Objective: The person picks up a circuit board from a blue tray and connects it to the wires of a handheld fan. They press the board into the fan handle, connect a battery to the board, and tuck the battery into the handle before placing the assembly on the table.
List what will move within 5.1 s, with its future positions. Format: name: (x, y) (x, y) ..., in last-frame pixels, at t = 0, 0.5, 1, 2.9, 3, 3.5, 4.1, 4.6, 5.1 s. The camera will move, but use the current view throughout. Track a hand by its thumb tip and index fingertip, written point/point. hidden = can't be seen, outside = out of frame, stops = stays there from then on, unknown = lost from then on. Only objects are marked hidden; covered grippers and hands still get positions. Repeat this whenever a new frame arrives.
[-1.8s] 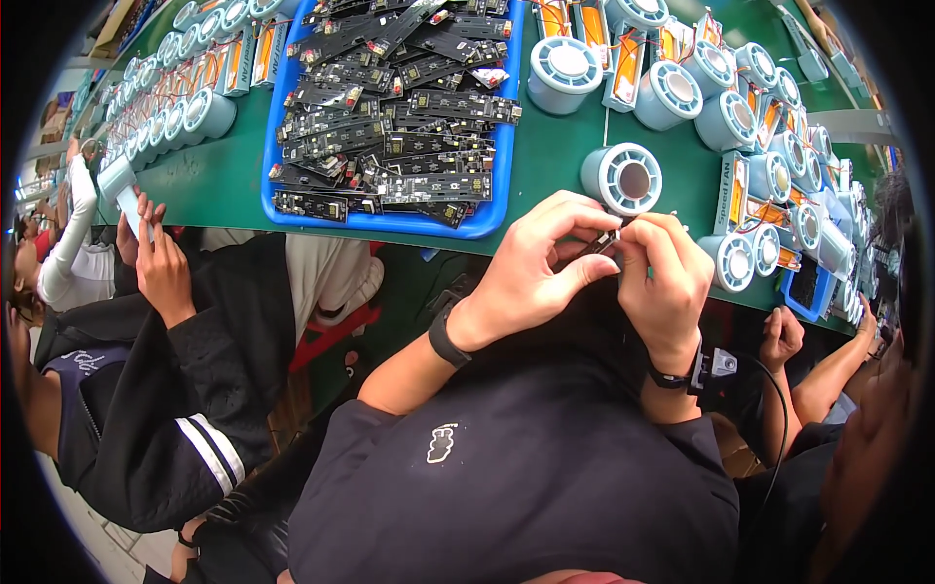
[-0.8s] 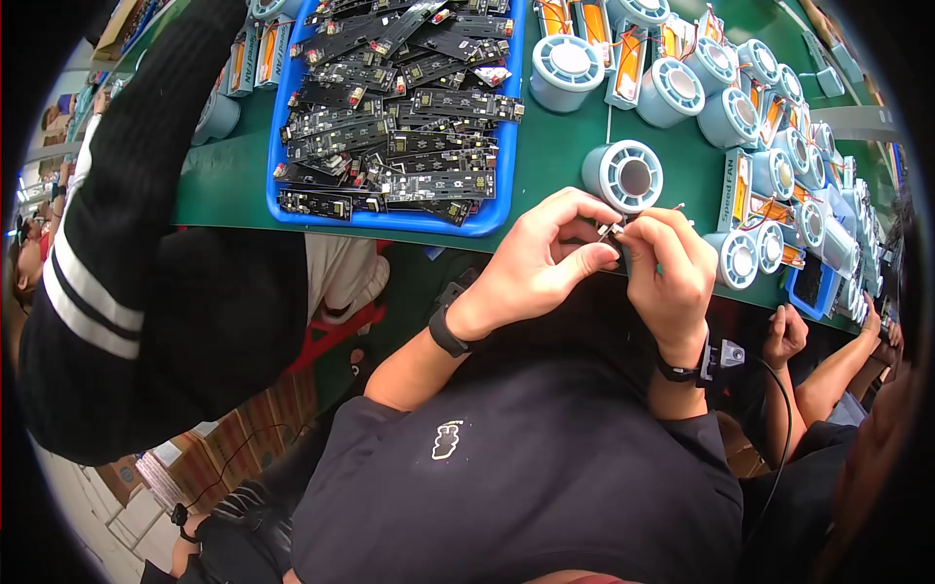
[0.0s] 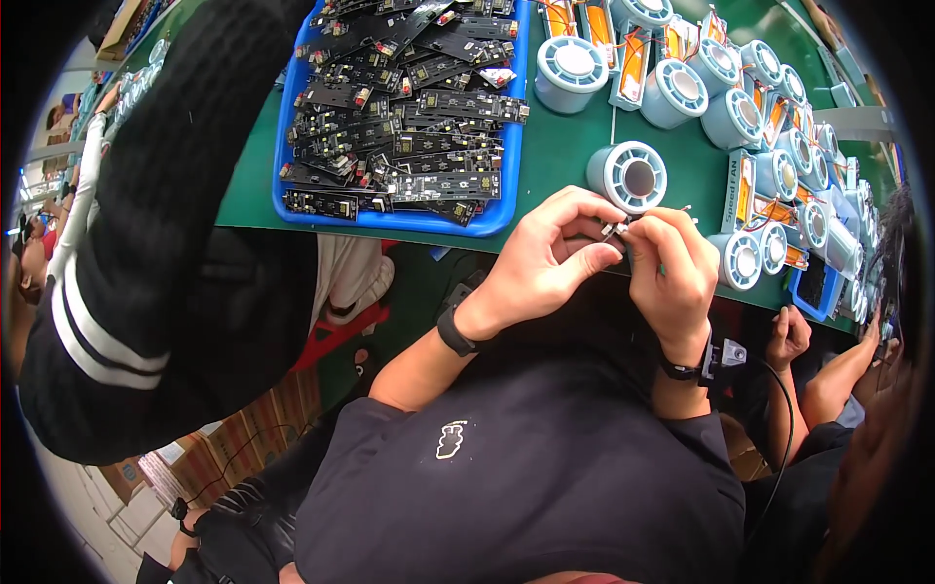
black circuit board: (611, 238) (606, 242) (605, 249) (597, 217) stops
left hand: (613, 259)/(618, 216) (610, 261)/(618, 227) (613, 275)/(623, 239) (612, 235)/(606, 194) (614, 233)/(607, 193) (614, 237)/(606, 195) (614, 233)/(607, 190) (615, 238)/(608, 196) (617, 236)/(609, 200)
right hand: (635, 225)/(639, 225) (636, 227)/(642, 232) (640, 229)/(654, 242) (691, 181)/(698, 174) (692, 185)/(698, 181) (693, 197)/(697, 180) (691, 180)/(692, 164) (689, 195)/(692, 180) (674, 214)/(679, 199)

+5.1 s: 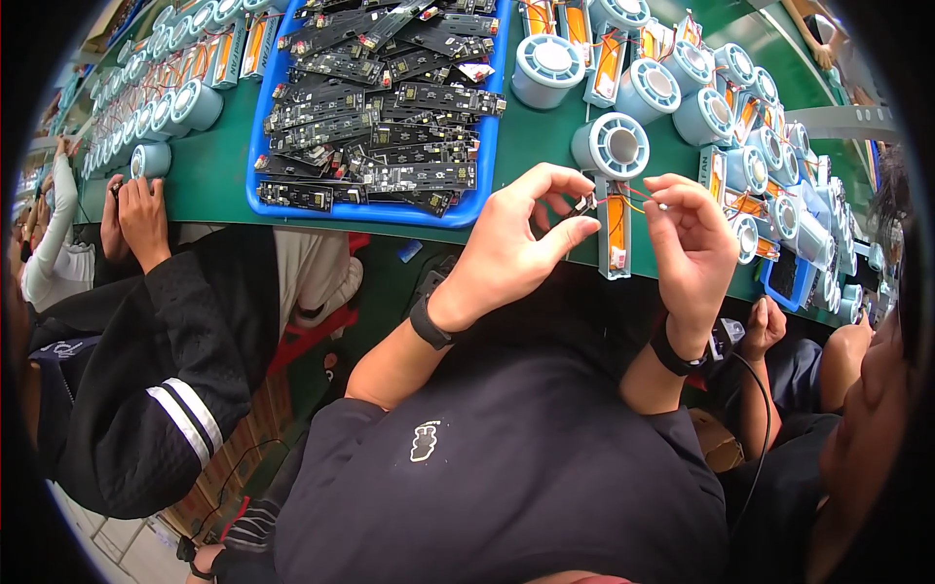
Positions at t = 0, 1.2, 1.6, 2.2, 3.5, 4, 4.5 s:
black circuit board: (579, 209) (581, 211) (587, 196) (570, 233) (603, 218) stops
left hand: (593, 228)/(584, 193) (593, 228)/(591, 194) (598, 220)/(593, 188) (594, 212)/(594, 192) (603, 235)/(612, 197) stops
right hand: (648, 205)/(653, 191) (649, 212)/(658, 203) (652, 196)/(661, 190) (629, 218)/(641, 215) (625, 212)/(627, 208) (614, 219)/(621, 222) (627, 213)/(631, 208)

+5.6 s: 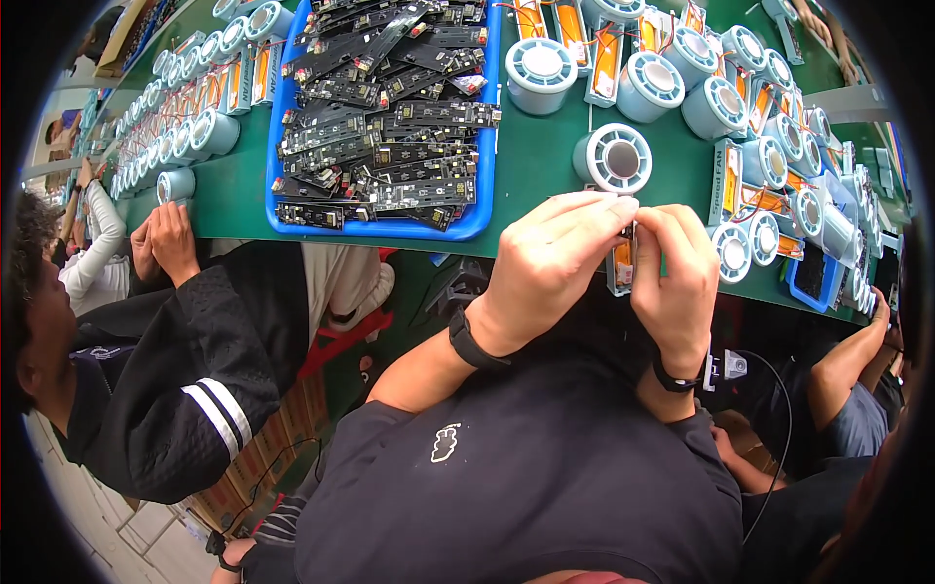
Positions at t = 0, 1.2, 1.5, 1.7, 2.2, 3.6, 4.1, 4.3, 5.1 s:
black circuit board: (622, 237) (617, 224) (615, 211) (608, 204) (592, 227) (602, 240) (604, 248) (611, 246) (588, 285)
left hand: (609, 235)/(628, 205) (606, 230)/(621, 190) (612, 222)/(625, 173) (613, 219)/(620, 167) (597, 243)/(601, 200) (615, 258)/(619, 210) (618, 259)/(623, 220) (615, 260)/(621, 226) (616, 261)/(613, 242)
right hand: (643, 233)/(638, 215) (642, 247)/(649, 234) (639, 230)/(641, 213) (666, 195)/(674, 181) (618, 248)/(617, 239) (635, 235)/(640, 227) (629, 240)/(640, 225) (631, 239)/(657, 205) (619, 278)/(641, 275)

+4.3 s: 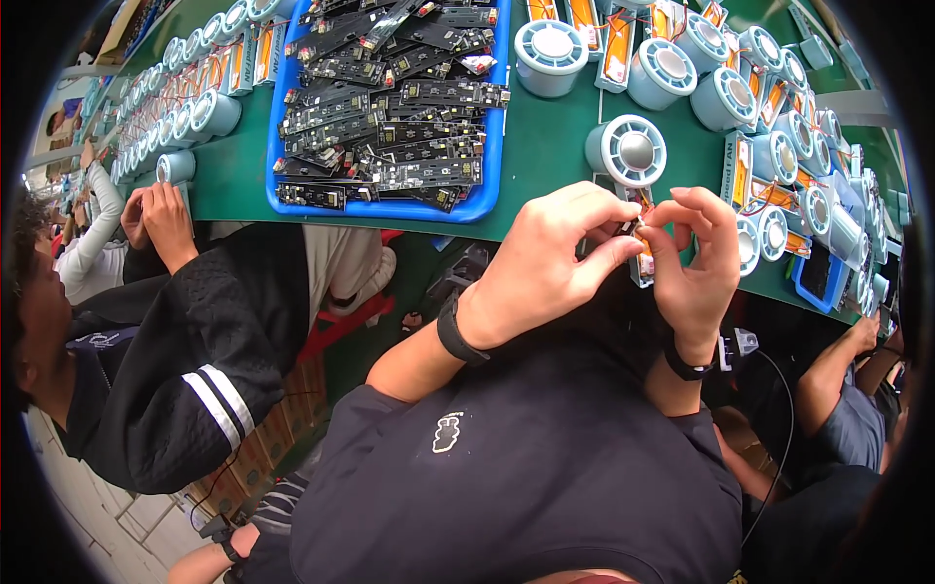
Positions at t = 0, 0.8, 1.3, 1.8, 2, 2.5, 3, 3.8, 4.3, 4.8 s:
light blue handheld fan: (628, 174) (628, 174) (645, 174) (621, 204) (623, 207) (614, 203) (613, 192) (600, 172) (735, 129) outside
black circuit board: (621, 234) (600, 275) (679, 275) (689, 228) (679, 233) (661, 232) (663, 227) (628, 218) (824, 209) outside
left hand: (625, 248)/(632, 213) (626, 248)/(624, 230) (637, 214)/(652, 203) (607, 202)/(620, 192) (616, 203)/(624, 193) (593, 207)/(600, 187) (589, 202)/(589, 182) (588, 207)/(588, 197) (583, 92)/(591, 93) outside
right hand: (642, 228)/(669, 194) (628, 267)/(651, 264) (650, 250)/(661, 241) (654, 214)/(661, 200) (651, 215)/(653, 192) (645, 225)/(642, 197) (637, 226)/(644, 190) (636, 234)/(624, 196) (666, 243)/(634, 202) (634, 226)/(615, 208)

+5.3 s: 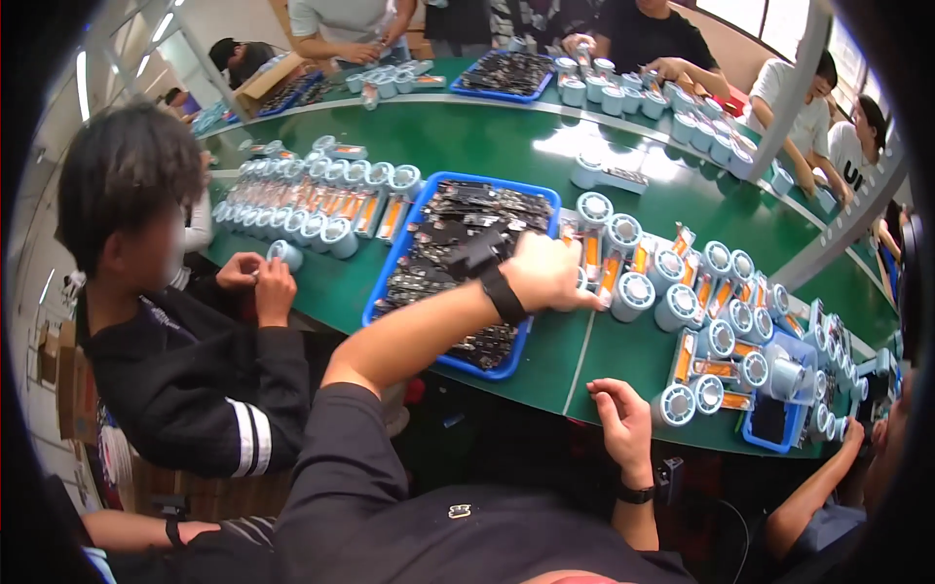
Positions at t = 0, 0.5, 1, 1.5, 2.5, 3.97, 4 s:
light blue handheld fan: (573, 272) (587, 322) (600, 375) (612, 355) stops
black circuit board: hidden hidden hidden (483, 221) (583, 373) (583, 395) (583, 395)
left hand: (600, 293)/(566, 246) (559, 346)/(585, 284) (586, 359)/(614, 359) (479, 229)/(483, 209) (586, 374)/(588, 346) (581, 396)/(599, 392) (582, 396)/(599, 392)
right hand: (600, 393)/(596, 382) (597, 401)/(630, 367) (588, 420)/(627, 391) (597, 406)/(621, 395) (602, 381)/(602, 370) (595, 393)/(608, 395) (596, 394)/(609, 396)

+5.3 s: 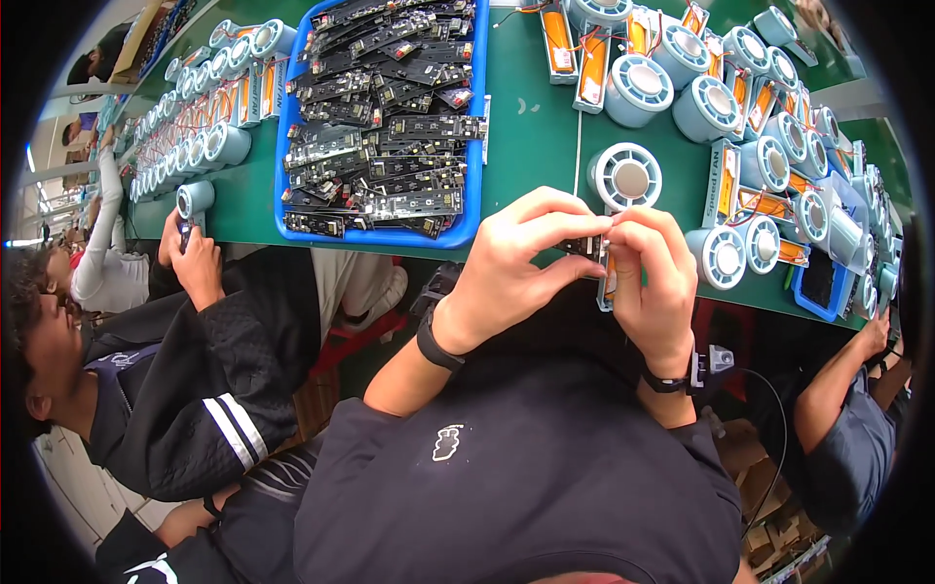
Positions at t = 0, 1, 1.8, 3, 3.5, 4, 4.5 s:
black circuit board: (583, 248) (589, 252) (594, 260) (598, 263) (587, 260) (567, 265) (576, 260)
right hand: (613, 235)/(614, 230) (612, 245)/(612, 236) (603, 262)/(608, 243) (600, 272)/(607, 252) (616, 240)/(623, 222) (617, 257)/(615, 239) (610, 259)/(608, 238)

